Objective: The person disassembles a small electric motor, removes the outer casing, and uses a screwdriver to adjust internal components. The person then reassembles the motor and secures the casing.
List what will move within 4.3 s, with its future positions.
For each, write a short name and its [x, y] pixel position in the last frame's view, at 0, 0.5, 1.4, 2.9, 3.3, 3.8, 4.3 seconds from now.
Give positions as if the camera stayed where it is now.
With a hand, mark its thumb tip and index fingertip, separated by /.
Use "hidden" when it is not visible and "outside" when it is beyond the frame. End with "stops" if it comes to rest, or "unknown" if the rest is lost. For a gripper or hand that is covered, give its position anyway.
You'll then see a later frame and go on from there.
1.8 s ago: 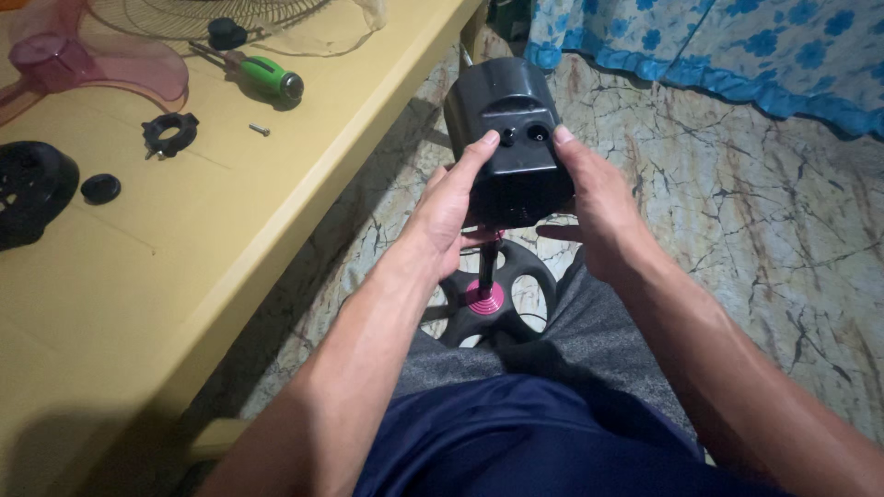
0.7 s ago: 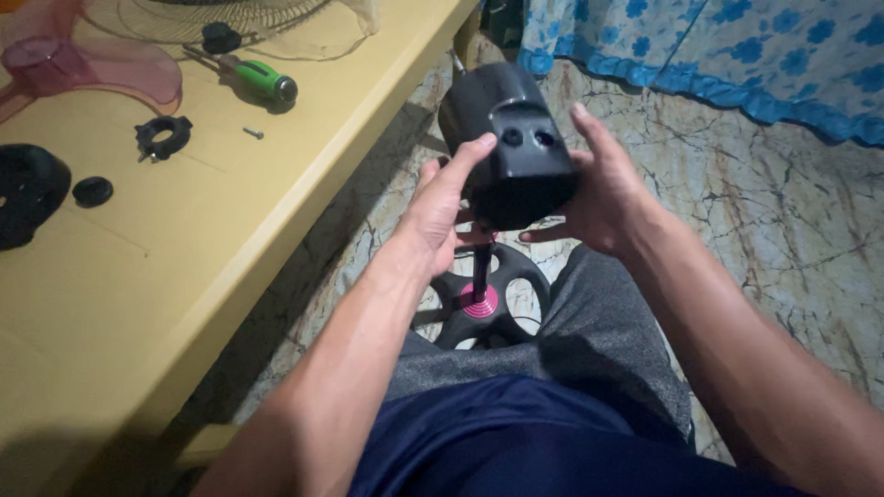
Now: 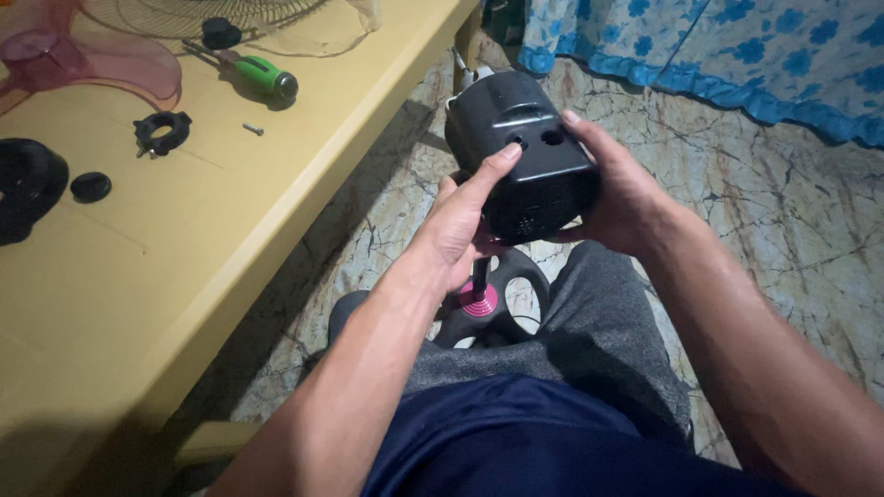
black plastic motor casing: [522, 156] [522, 156] [526, 160] [424, 198] [421, 184] [250, 150] [104, 198]
left hand: [509, 153]/[514, 165] [497, 125]/[517, 166] [505, 124]/[524, 156] [390, 302]/[341, 166] [373, 284]/[328, 137] [275, 246]/[131, 170] [134, 286]/outside
right hand: [576, 113]/[540, 139] [568, 119]/[543, 129] [578, 112]/[540, 137] [439, 311]/[460, 139] [428, 294]/[436, 144] [281, 252]/[300, 140] [146, 294]/[138, 196]

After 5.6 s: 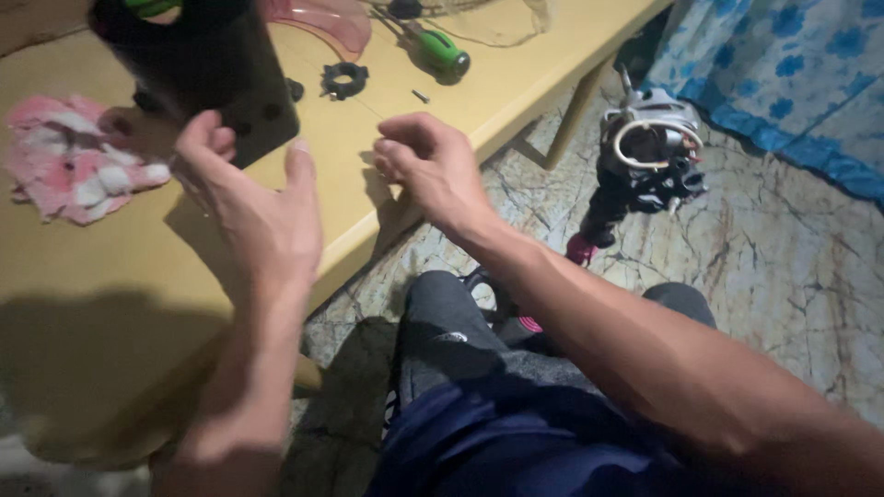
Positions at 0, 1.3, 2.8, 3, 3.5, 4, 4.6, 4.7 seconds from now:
fan motor with wires and black gearbox: [652, 146] [683, 142] [669, 135] stops
left hand: [296, 151]/[208, 113] [631, 153]/[620, 166] [627, 173]/[627, 185] [624, 174]/[626, 181] [624, 158]/[614, 169] [622, 164]/[631, 172] [635, 172]/[628, 177] [639, 170]/[636, 179]
right hand: [385, 145]/[383, 132] [717, 196]/[678, 196] [681, 190]/[692, 184] [679, 193]/[690, 184] [713, 182]/[690, 183] [729, 180]/[702, 185] [724, 180]/[688, 188] [723, 182]/[687, 190]

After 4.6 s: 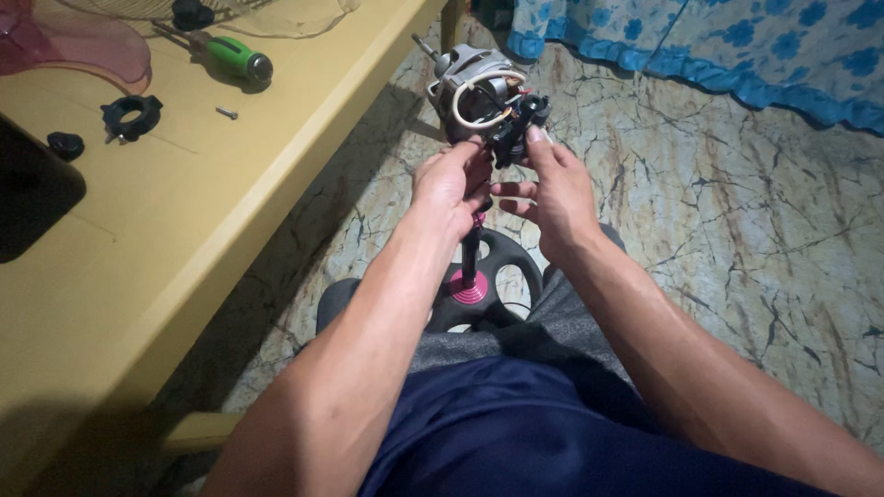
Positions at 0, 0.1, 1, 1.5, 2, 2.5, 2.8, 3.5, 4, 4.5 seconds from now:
green-handled screwdriver: [218, 51] [218, 51] [218, 51] [228, 57] [260, 71] [392, 217] [498, 235] [559, 228] [569, 225] [565, 237]
fan motor with wires and black gearbox: [482, 98] [482, 98] [483, 103] [483, 103] [483, 103] [483, 103] [483, 103] [492, 82] [494, 86] [490, 89]
left hand: [474, 142]/[470, 148] [476, 139]/[478, 148] [302, 141]/[303, 133] [224, 142]/[218, 132] [230, 149]/[223, 136] [360, 159]/[366, 161] [459, 162]/[466, 174] [504, 116]/[503, 125] [488, 114]/[499, 127] [480, 113]/[496, 133]
right hand: [537, 131]/[516, 145] [537, 133]/[517, 148] [345, 167]/[347, 169] [221, 86]/[250, 40] [276, 82]/[282, 93] [405, 262]/[395, 249] [492, 231]/[484, 244] [560, 223]/[539, 233] [575, 215]/[549, 226] [573, 235]/[542, 242]

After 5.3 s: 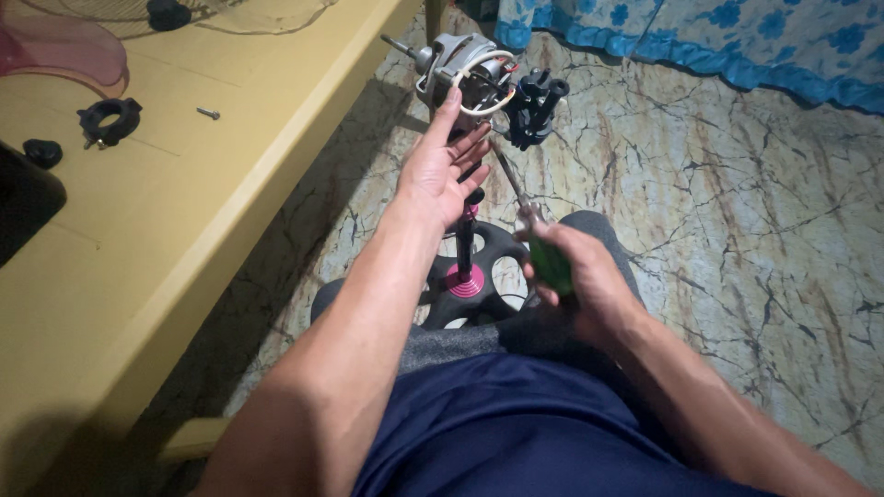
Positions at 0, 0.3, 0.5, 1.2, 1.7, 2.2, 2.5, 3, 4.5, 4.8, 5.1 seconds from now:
green-handled screwdriver: [537, 232] [536, 212] [538, 216] [569, 230] [539, 233] [529, 224] [529, 225] [526, 227] [541, 206] stops
left hand: [454, 95]/[467, 114] [458, 93]/[447, 104] [458, 97]/[448, 111] [463, 105]/[449, 111] [461, 102]/[448, 111] [450, 103]/[452, 110] [448, 107]/[450, 112] [446, 113]/[452, 115] [448, 112]/[451, 114] [448, 113]/[449, 123] [447, 114]/[444, 124]
right hand: [541, 224]/[517, 239] [544, 202]/[526, 223] [546, 210]/[520, 225] [582, 228]/[547, 240] [547, 228]/[520, 243] [536, 218]/[509, 231] [536, 216]/[510, 233] [540, 219]/[505, 235] [554, 191]/[519, 215] [546, 194]/[519, 220] [545, 192]/[525, 213]

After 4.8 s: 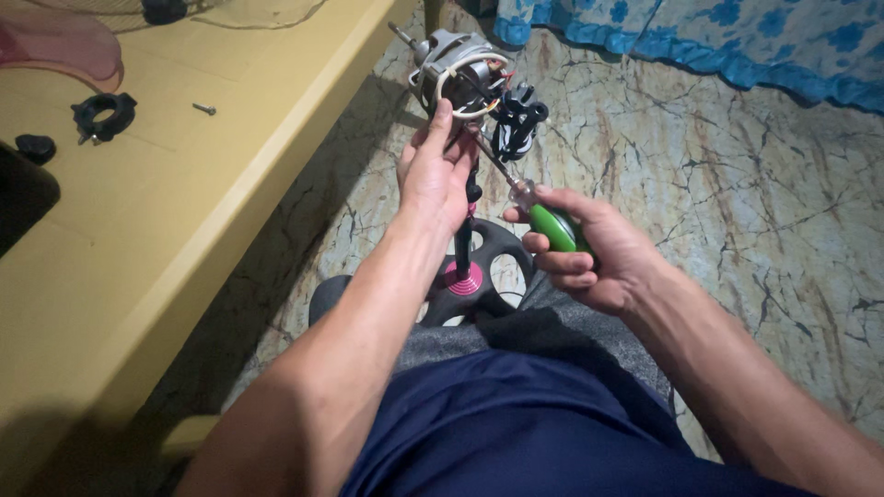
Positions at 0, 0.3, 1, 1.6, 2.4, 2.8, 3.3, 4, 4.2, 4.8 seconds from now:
left hand: [443, 108]/[445, 118] [442, 109]/[440, 119] [439, 107]/[448, 110] [446, 124]/[451, 118] [461, 121]/[459, 122] [462, 127]/[464, 126] [460, 123]/[462, 123] [465, 126]/[465, 123] [464, 122]/[465, 125] [468, 117]/[457, 119]
right hand: [542, 190]/[514, 216] [540, 188]/[520, 209] [541, 196]/[532, 218] [538, 192]/[543, 193] [526, 202]/[542, 191] [528, 208]/[544, 198] [547, 198]/[533, 203] [519, 233]/[545, 195] [517, 231]/[543, 194] [519, 234]/[539, 204]

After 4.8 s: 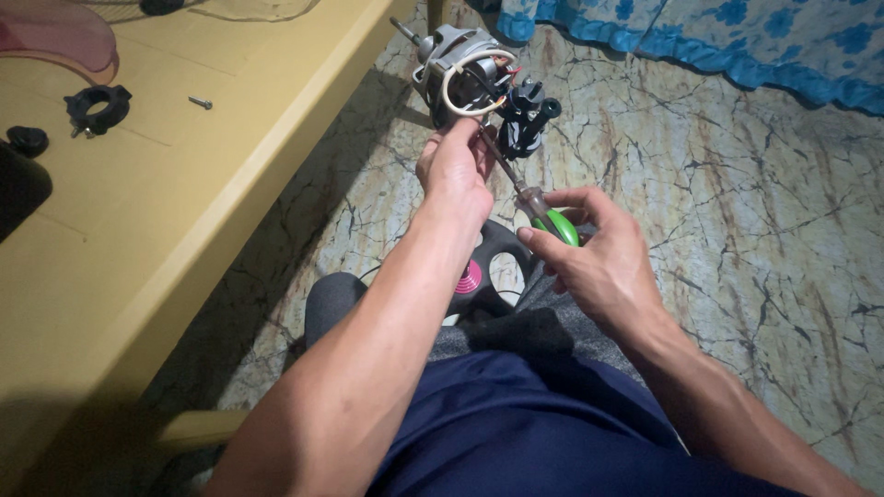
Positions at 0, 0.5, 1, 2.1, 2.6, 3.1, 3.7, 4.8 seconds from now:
green-handled screwdriver: [540, 211] [566, 219] [571, 176] [544, 201] [552, 215] [552, 231] [553, 235] [547, 217]
right hand: [524, 236]/[544, 205] [556, 237]/[566, 213] [551, 173]/[554, 153] [525, 199]/[526, 163] [532, 217]/[534, 182] [533, 233]/[535, 198] [531, 239]/[535, 202] [523, 219]/[528, 184]

